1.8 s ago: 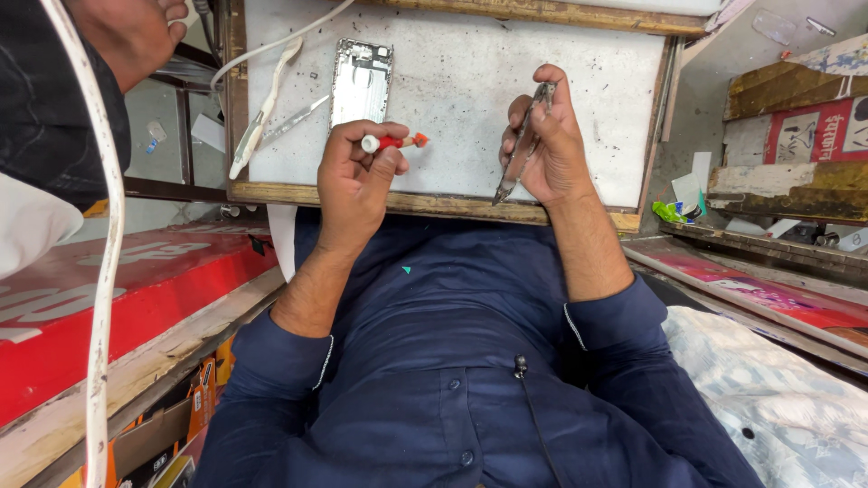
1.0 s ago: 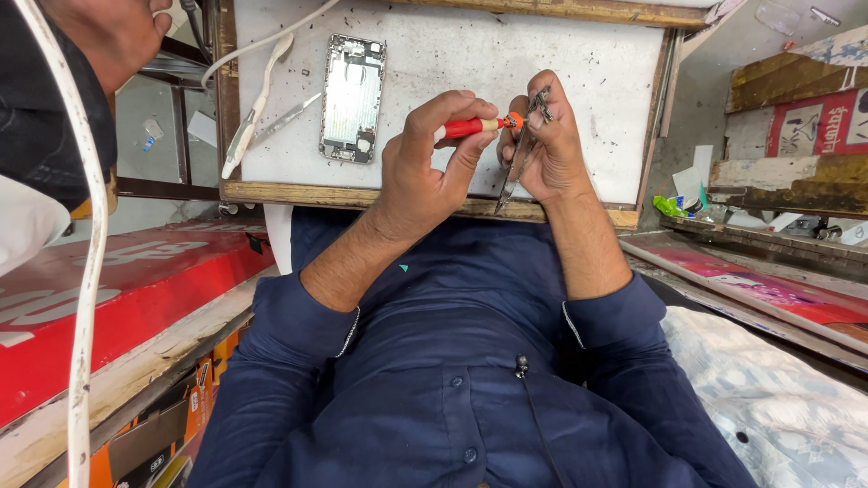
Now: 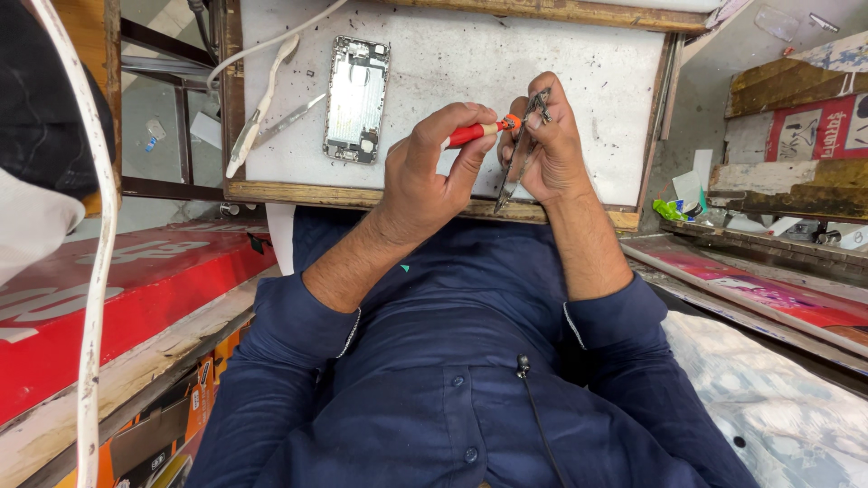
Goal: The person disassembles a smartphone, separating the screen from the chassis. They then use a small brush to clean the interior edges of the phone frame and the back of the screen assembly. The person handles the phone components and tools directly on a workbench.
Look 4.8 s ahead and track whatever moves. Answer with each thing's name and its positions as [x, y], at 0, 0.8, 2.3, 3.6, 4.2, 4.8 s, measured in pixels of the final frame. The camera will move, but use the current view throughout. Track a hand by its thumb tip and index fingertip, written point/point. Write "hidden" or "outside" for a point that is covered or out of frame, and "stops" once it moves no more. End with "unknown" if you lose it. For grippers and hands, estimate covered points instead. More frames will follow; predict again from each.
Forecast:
red precision screwdriver: [480, 130] [491, 132] [473, 99] [480, 99] [456, 95] [474, 98]
smartphone screen assembly: [519, 152] [520, 150] [516, 144] [513, 142] [512, 143] [494, 136]
left hand: [494, 142]/[472, 108] [500, 137]/[491, 108] [492, 104]/[469, 64] [500, 117]/[484, 79] [472, 100]/[440, 59] [480, 103]/[479, 84]
right hand: [531, 111]/[538, 99] [529, 108]/[539, 101] [522, 96]/[533, 90] [520, 90]/[530, 86] [516, 93]/[527, 88] [501, 92]/[511, 75]

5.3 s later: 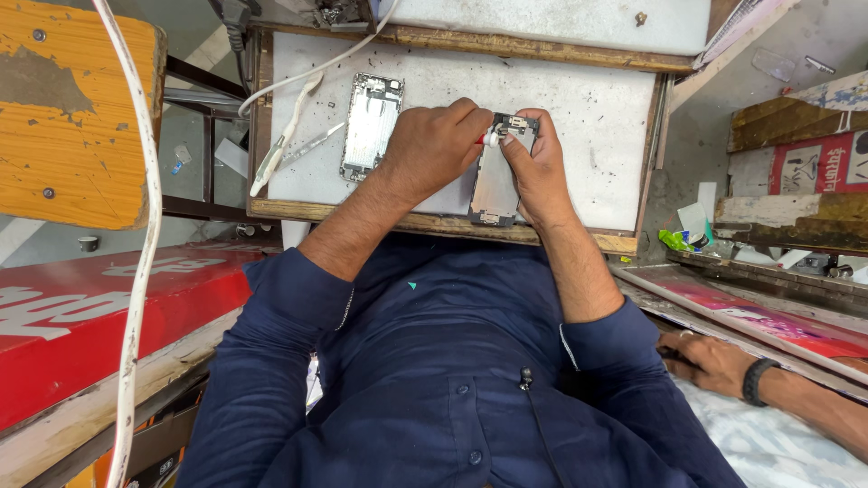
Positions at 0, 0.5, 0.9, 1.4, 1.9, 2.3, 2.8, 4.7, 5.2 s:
red precision screwdriver: [487, 137] [478, 130] [465, 122] [456, 111] [440, 113] [436, 119] [412, 139] [365, 173] [367, 174]
smartphone screen assembly: [500, 169] [499, 168] [511, 165] [532, 157] [532, 168] [530, 169] [539, 163] [435, 115] [437, 121]
left hand: [488, 134]/[488, 118] [485, 132]/[483, 114] [477, 125]/[474, 108] [465, 112]/[469, 111] [466, 109]/[463, 108] [451, 118]/[458, 111] [428, 134]/[432, 127] [399, 147]/[406, 163] [402, 152]/[413, 163]
right hand: [500, 129]/[509, 113] [500, 123]/[510, 108] [521, 123]/[525, 110] [548, 121]/[550, 104] [541, 127]/[544, 104] [540, 131]/[543, 106] [562, 132]/[561, 102] unknown

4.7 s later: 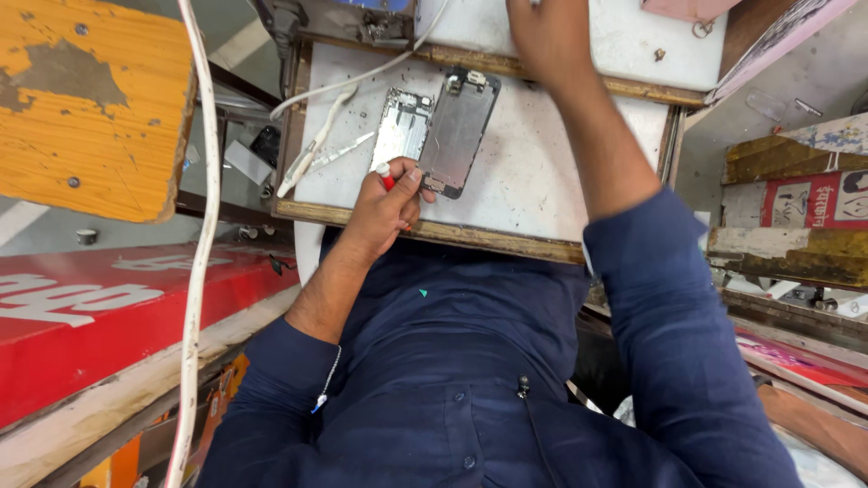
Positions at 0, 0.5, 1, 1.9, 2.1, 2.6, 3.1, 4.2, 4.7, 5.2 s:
red precision screwdriver: [388, 182] [389, 183] [394, 186] [445, 162] [418, 175] [397, 184] [394, 186] [419, 149] [475, 147] [476, 145]
smartphone screen assembly: [458, 131] [460, 138] [462, 143] [494, 173] [483, 180] [466, 188] [465, 188] [529, 156] [519, 167] [519, 167]
left hand: [422, 159]/[427, 174] [425, 164]/[433, 175] [428, 168]/[436, 179] [470, 149]/[466, 142] [450, 159]/[446, 158] [432, 162]/[430, 173] [428, 164]/[430, 175] [433, 150]/[393, 111] [484, 154]/[465, 116] [486, 151]/[468, 116]

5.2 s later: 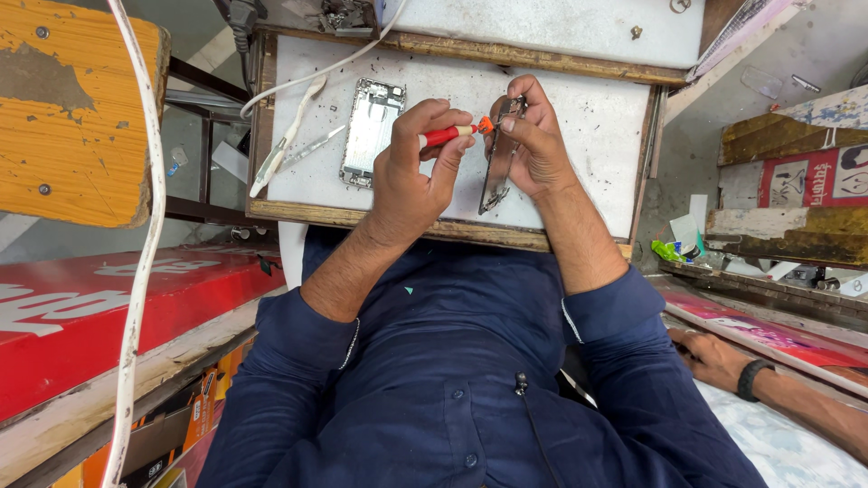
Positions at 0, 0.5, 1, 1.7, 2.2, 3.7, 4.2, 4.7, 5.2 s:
red precision screwdriver: [453, 133] [454, 129] [458, 125] [462, 121] [461, 113] [445, 116] [444, 118] [454, 115] [452, 114]
left hand: [464, 139]/[442, 101] [470, 133]/[459, 111] [472, 133]/[467, 111] [474, 129]/[466, 104] [474, 124]/[462, 97] [466, 117]/[435, 93] [467, 119]/[435, 96] [474, 121]/[459, 99] [477, 118]/[457, 96]

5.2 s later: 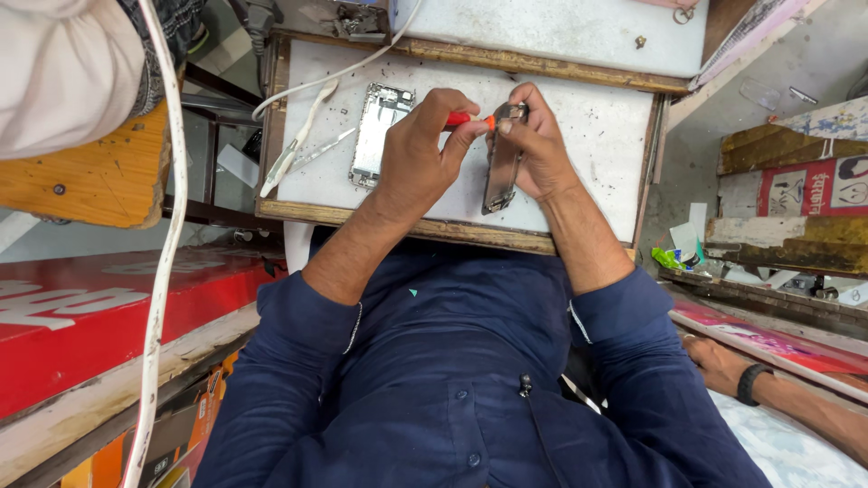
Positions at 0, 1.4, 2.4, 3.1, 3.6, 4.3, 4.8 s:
left hand: [488, 125]/[470, 103] [480, 126]/[470, 103] [479, 119]/[459, 105] [473, 125]/[459, 104] [475, 118]/[445, 101] [469, 121]/[443, 102] [459, 126]/[438, 102]

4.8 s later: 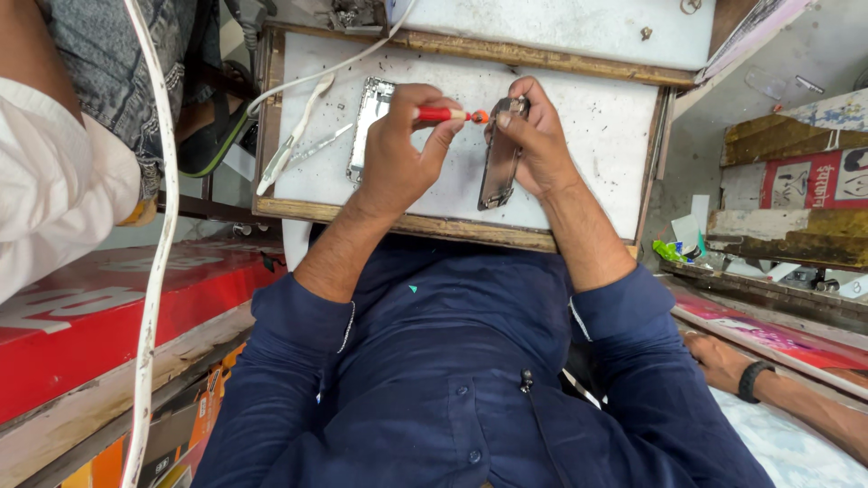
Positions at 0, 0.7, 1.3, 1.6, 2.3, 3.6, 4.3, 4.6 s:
red precision screwdriver: [448, 115] [417, 107] [457, 86] [464, 90] [440, 129] [469, 147] [471, 140] [455, 121]
smartphone screen assembly: [502, 153] [535, 141] [549, 136] [540, 135] [499, 146] [520, 134] [529, 96] [528, 101]
left hand: [460, 122]/[437, 97] [425, 113]/[392, 67] [469, 91]/[471, 82] [475, 85]/[477, 75] [447, 133]/[439, 113] [485, 151]/[455, 122] [498, 164]/[494, 147] [470, 126]/[440, 65]
right hand: [494, 109]/[511, 87] [547, 93]/[552, 76] [577, 87]/[575, 68] [564, 86]/[564, 68] [491, 131]/[501, 98] [515, 117]/[513, 73] [517, 112]/[526, 78] [520, 116]/[523, 71]

